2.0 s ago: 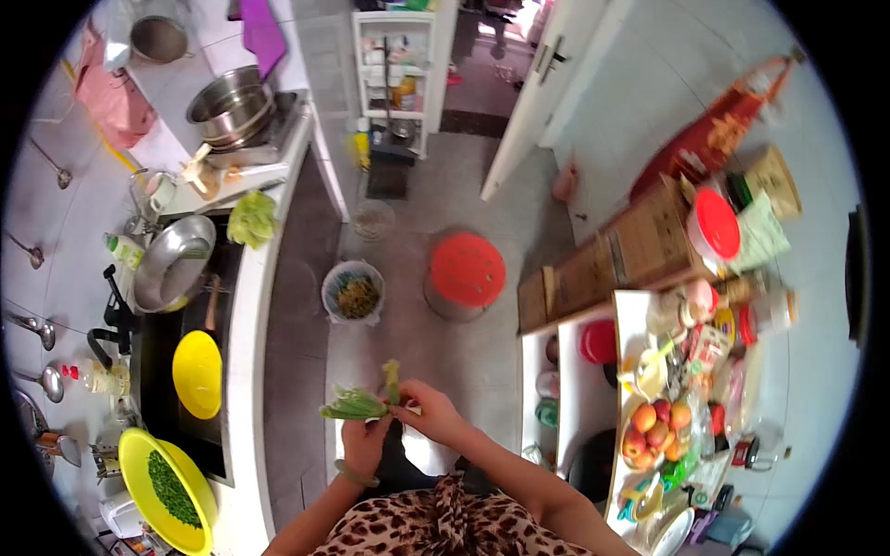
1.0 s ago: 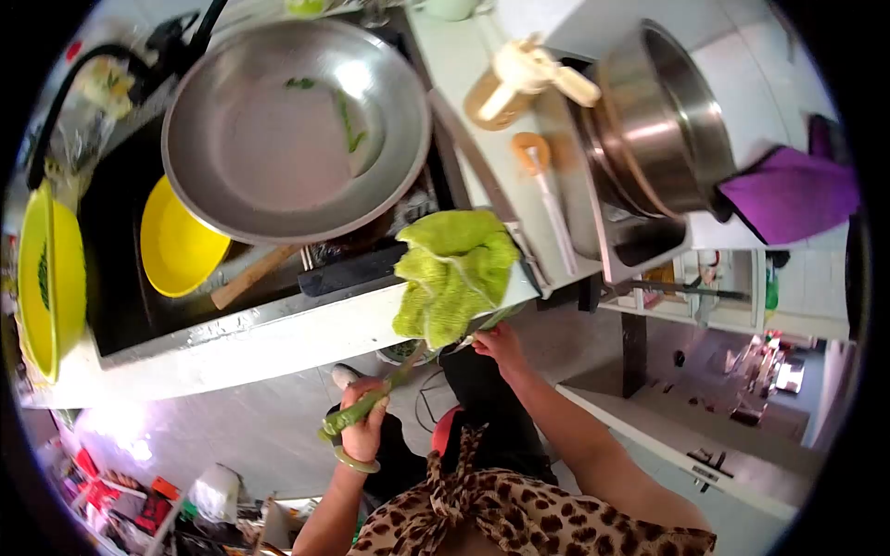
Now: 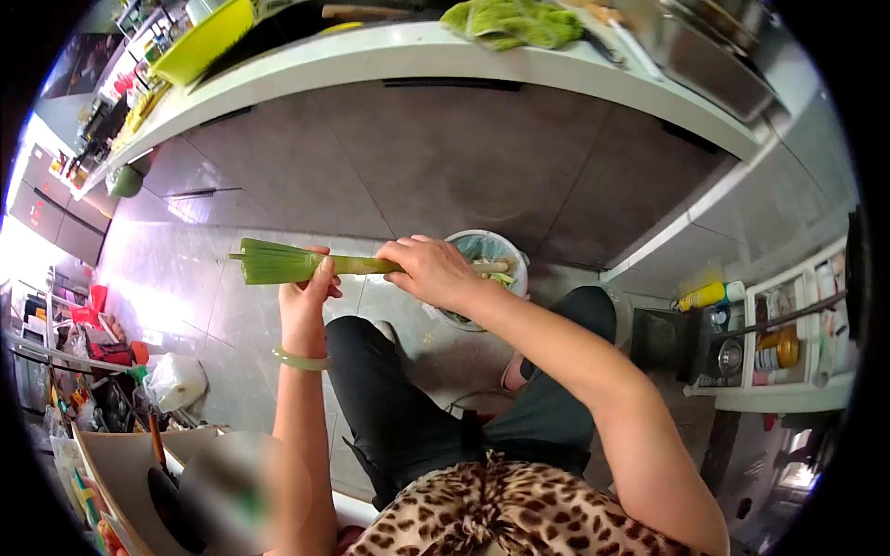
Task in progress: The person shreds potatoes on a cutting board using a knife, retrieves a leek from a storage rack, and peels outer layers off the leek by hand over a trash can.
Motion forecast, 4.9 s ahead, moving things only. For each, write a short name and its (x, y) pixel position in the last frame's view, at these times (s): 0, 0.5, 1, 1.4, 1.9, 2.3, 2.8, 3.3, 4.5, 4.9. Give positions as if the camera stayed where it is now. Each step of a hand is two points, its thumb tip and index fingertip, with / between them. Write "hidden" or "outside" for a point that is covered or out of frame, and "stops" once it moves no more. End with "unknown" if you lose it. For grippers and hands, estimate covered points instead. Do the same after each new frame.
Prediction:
green leek: (364, 265) (386, 267) (385, 254) (374, 266) (347, 266) (362, 268) (411, 251) (391, 258) (367, 262) (375, 268)
left hand: (317, 239)/(314, 228) (351, 238)/(347, 229) (365, 236)/(358, 223) (308, 255)/(304, 236) (296, 258)/(294, 234) (353, 259)/(349, 245) (394, 243)/(391, 227) (377, 250)/(372, 228) (337, 253)/(330, 230) (353, 262)/(348, 237)
right hand: (378, 256)/(373, 239) (393, 247)/(397, 243) (394, 228)/(400, 221) (484, 208)/(483, 211) (429, 220)/(432, 212) (371, 242)/(374, 234) (408, 237)/(408, 223) (401, 239)/(403, 225) (448, 242)/(453, 238) (389, 245)/(385, 232)

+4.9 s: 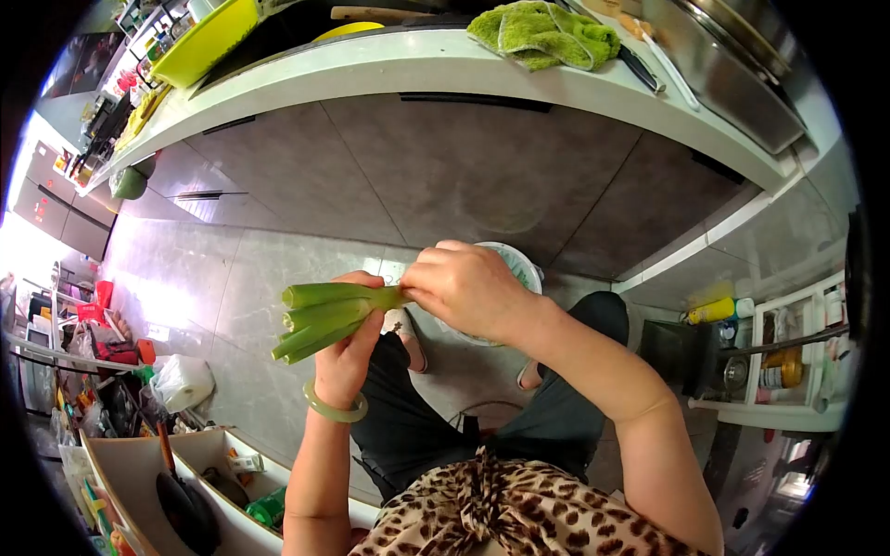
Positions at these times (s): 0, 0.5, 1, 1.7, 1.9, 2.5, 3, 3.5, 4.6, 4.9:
green leek: (389, 296) (395, 298) (388, 310) (401, 334) (400, 340) (410, 335) (343, 327) (349, 299) (360, 305) (360, 304)
left hand: (366, 290)/(362, 266) (373, 292)/(374, 267) (364, 317)/(375, 284) (384, 349)/(397, 333) (385, 358)/(402, 342) (377, 368)/(392, 354) (296, 333)/(294, 305) (320, 288)/(311, 247) (333, 283)/(344, 281) (327, 276)/(337, 277)
right hand: (404, 272)/(400, 259) (408, 270)/(411, 260) (400, 278)/(392, 273) (420, 259)/(419, 265) (396, 279)/(402, 271) (465, 237)/(475, 235) (486, 248)/(492, 231) (384, 297)/(377, 286) (372, 288)/(382, 288) (375, 294)/(372, 282)

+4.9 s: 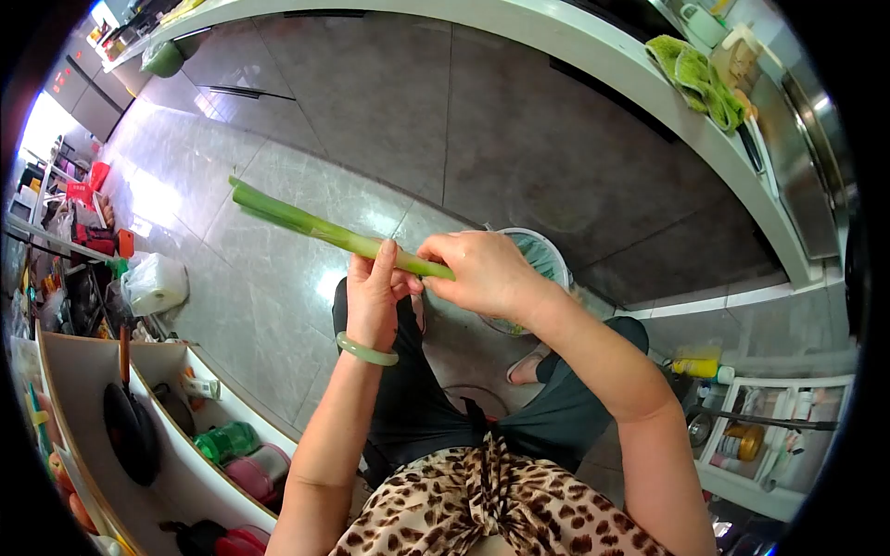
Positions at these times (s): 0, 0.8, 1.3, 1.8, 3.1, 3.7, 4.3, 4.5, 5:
green leek: (400, 260) (420, 252) (450, 250) (412, 263) (395, 264) (374, 267) (399, 285) (393, 277) (394, 279)
left hand: (373, 217)/(380, 221) (433, 243)/(433, 236) (458, 236)/(456, 228) (412, 236)/(416, 224) (372, 233)/(378, 220) (326, 239)/(332, 223) (416, 266)/(412, 259) (418, 260)/(414, 252) (427, 268)/(425, 258)
right hand: (422, 254)/(421, 240) (451, 257)/(459, 255) (470, 245)/(476, 243) (455, 245)/(452, 239) (526, 281)/(526, 272) (480, 251)/(473, 239) (427, 274)/(437, 268) (432, 279)/(440, 268) (444, 261)/(455, 264)

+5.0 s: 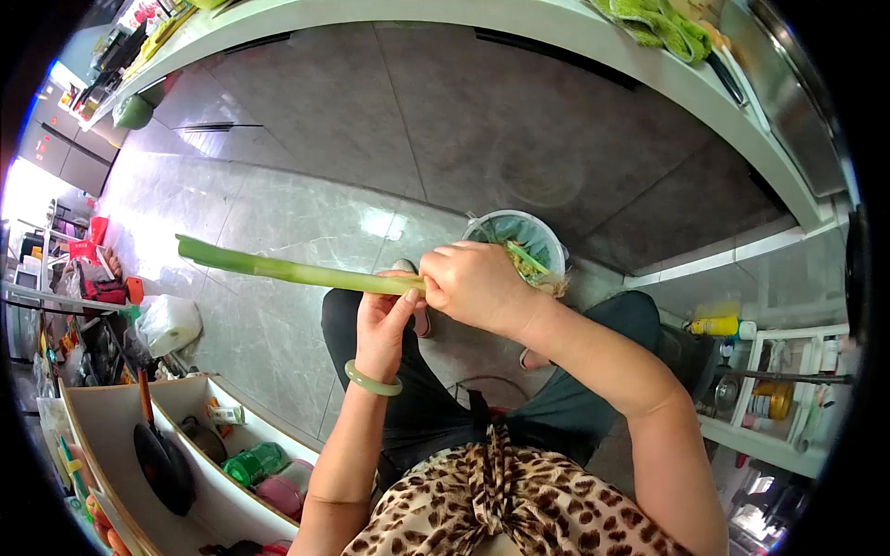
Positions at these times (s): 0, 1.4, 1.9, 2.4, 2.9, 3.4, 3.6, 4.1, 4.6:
green leek: (373, 282) (353, 296) (362, 289) (374, 297) (373, 292) (369, 290) (369, 289) (370, 293) (377, 290)
left hand: (403, 267)/(400, 257) (358, 266)/(356, 260) (366, 258)/(363, 259) (386, 279)/(373, 262) (376, 267)/(380, 257) (414, 270)/(401, 257) (415, 267)/(402, 256) (415, 266)/(403, 251) (412, 264)/(406, 249)
right hand: (418, 258)/(430, 259) (395, 263)/(407, 259) (407, 273)/(417, 268) (412, 278)/(425, 273) (401, 258)/(413, 256) (382, 266)/(393, 262) (381, 266)/(392, 262) (381, 261)/(385, 259) (380, 262)/(385, 253)

